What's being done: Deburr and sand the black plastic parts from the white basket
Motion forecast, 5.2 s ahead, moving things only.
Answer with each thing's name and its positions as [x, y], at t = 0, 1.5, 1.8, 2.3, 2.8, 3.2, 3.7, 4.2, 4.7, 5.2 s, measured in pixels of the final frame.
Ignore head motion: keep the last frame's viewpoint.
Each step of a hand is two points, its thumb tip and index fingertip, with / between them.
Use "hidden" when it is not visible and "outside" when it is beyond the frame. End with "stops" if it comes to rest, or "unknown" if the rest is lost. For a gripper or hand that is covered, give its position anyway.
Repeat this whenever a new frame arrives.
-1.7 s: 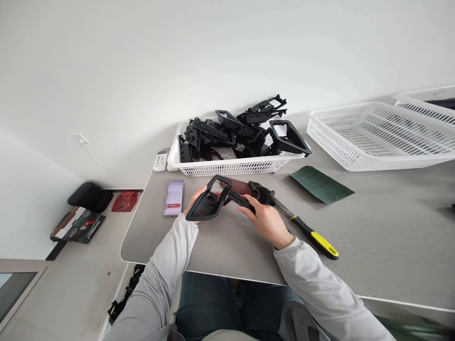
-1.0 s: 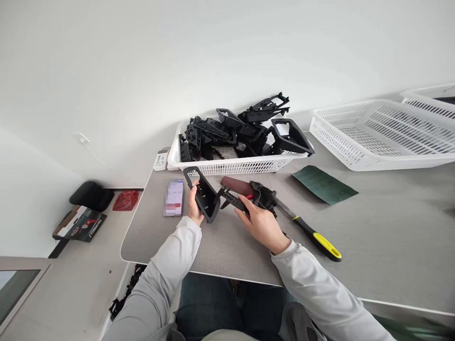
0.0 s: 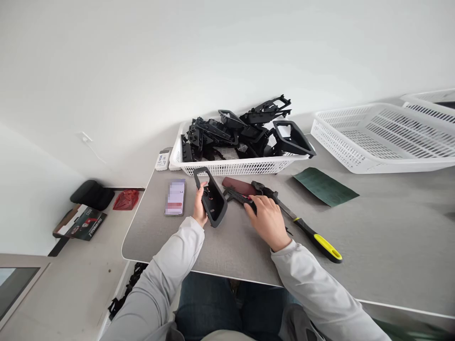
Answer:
black plastic frame part: [211, 197] [226, 203] [237, 204] [231, 233] [217, 224] [215, 228] [218, 231] stops
black caliper: [247, 202] [228, 206] stops
file with yellow-black handle: [304, 226] [304, 226] [304, 226] [304, 226] [287, 202] [278, 199] [280, 209] [264, 210] [262, 217] [262, 219]
left hand: [201, 185]/[208, 182] [194, 183]/[198, 184] [217, 188]/[230, 202] [226, 198]/[228, 198] [215, 194]/[215, 197] [213, 195]/[213, 196] [217, 196]/[214, 197] [218, 192]/[219, 200] stops
right hand: [246, 202]/[246, 197] [236, 208]/[236, 203] [241, 206]/[240, 200] [235, 214]/[229, 208] [283, 202]/[283, 194] [279, 200]/[274, 198] [265, 197]/[256, 192] [245, 209]/[233, 204] [248, 214]/[236, 207] [247, 213]/[235, 206]

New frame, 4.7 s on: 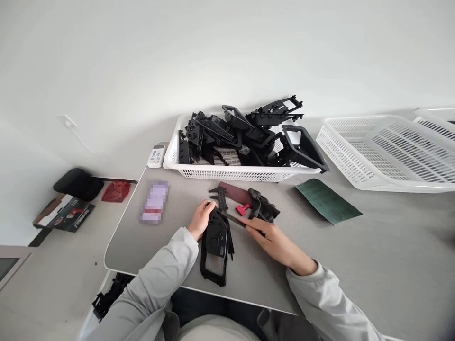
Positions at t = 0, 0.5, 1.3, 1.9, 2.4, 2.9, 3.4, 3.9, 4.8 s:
black plastic frame part: [215, 243] [215, 244] [214, 243] [210, 243] [209, 249] [208, 251] [211, 252] [229, 260] [227, 258]
file with yellow-black handle: [263, 234] [263, 237] [269, 232] [274, 235] [270, 238] [268, 240] [273, 239] [277, 236] [282, 236]
left hand: [217, 201]/[215, 207] [217, 202]/[214, 208] [215, 207]/[213, 206] [213, 204]/[216, 207] [216, 195]/[224, 216] [214, 195]/[222, 216] [224, 206]/[223, 214] [227, 221]/[228, 215] [225, 220]/[225, 215]
right hand: [246, 226]/[233, 216] [245, 225]/[232, 215] [249, 217]/[238, 207] [248, 219]/[237, 209] [244, 222]/[234, 210] [243, 224]/[232, 213] [248, 221]/[238, 209] [253, 220]/[243, 207] [254, 224]/[242, 213]

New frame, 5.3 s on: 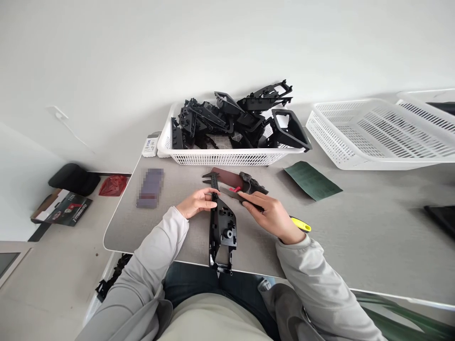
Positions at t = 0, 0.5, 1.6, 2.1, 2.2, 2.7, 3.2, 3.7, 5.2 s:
black plastic frame part: [223, 233] [200, 224] [198, 230] [206, 221] [207, 219] [206, 218] [212, 219] [226, 229] [231, 217]
file with yellow-black handle: [263, 208] [262, 209] [267, 217] [268, 209] [268, 208] [262, 210] [259, 210] [247, 215] [270, 197]
left hand: [217, 204]/[219, 195] [219, 197]/[225, 191] [220, 203]/[225, 202] [214, 192]/[217, 188] [211, 187]/[215, 184] [210, 188]/[209, 185] [206, 187]/[204, 186] [217, 195]/[215, 194] [216, 203]/[224, 197]
right hand: [244, 201]/[235, 193] [244, 204]/[234, 195] [242, 210]/[231, 206] [248, 201]/[238, 193] [248, 199]/[239, 191] [243, 201]/[234, 193] [240, 202]/[231, 192] [229, 209]/[230, 206] [250, 193]/[240, 188]

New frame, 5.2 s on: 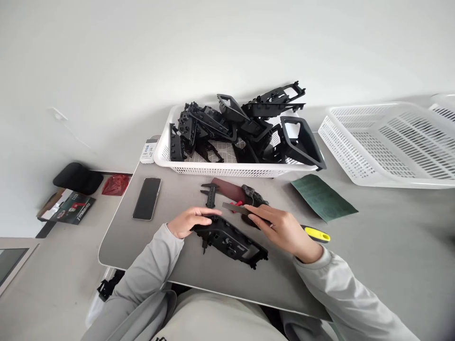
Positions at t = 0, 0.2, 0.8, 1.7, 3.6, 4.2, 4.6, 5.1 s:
black plastic frame part: [230, 241] [229, 247] [232, 270] [233, 252] [229, 233] [226, 232] [227, 224] [232, 219]
file with yellow-black handle: [274, 221] [284, 230] [345, 258] [292, 227] [271, 228] [269, 229] [277, 221] [279, 222]
left hand: [215, 224]/[223, 215] [217, 232]/[229, 221] [224, 253]/[240, 239] [224, 225]/[224, 224] [220, 212]/[207, 217] [222, 216]/[214, 222] [216, 205]/[216, 214] [209, 196]/[220, 209]
right hand: [252, 215]/[241, 206] [254, 226]/[241, 213] [263, 252]/[249, 236] [254, 212]/[245, 203] [249, 216]/[241, 210] [247, 217]/[240, 212] [255, 210]/[252, 203] [260, 210]/[256, 202]

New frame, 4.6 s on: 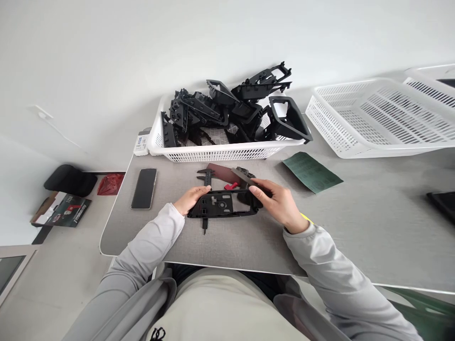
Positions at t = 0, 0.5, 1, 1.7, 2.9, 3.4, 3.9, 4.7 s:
black plastic frame part: [224, 204] [228, 199] [231, 186] [221, 189] [209, 182] [209, 181] [207, 179] [210, 181]
file with yellow-black handle: [270, 195] [272, 196] [277, 189] [265, 197] [260, 206] [246, 220] [241, 229] [246, 219]
left hand: [212, 186]/[212, 196] [204, 178]/[216, 191] [214, 196]/[206, 171] [218, 197]/[223, 193] [209, 185]/[216, 186] [208, 184]/[208, 184] [207, 182]/[206, 180] [205, 181]/[205, 184]
right hand: [249, 187]/[246, 182] [253, 186]/[250, 181] [263, 180]/[257, 180] [249, 185]/[244, 182] [238, 195]/[234, 190] [232, 202]/[228, 202] [224, 205]/[221, 208] [238, 195]/[231, 187]

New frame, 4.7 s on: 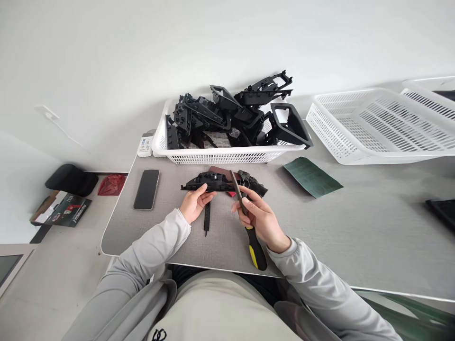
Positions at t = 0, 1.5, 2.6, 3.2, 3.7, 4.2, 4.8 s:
black plastic frame part: [213, 183] [201, 182] [206, 187] [201, 189] [190, 186] stops
left hand: [207, 183]/[207, 185] [208, 188]/[211, 187] [213, 193]/[214, 189] [218, 197]/[218, 193] [216, 194]/[215, 188] [214, 192]/[213, 184] [212, 190]/[212, 184]
right hand: [241, 197]/[234, 189] [228, 211]/[219, 197] [237, 201]/[230, 191] [231, 205]/[224, 195] [230, 206]/[224, 194] [225, 212]/[218, 198] [226, 212]/[220, 197]

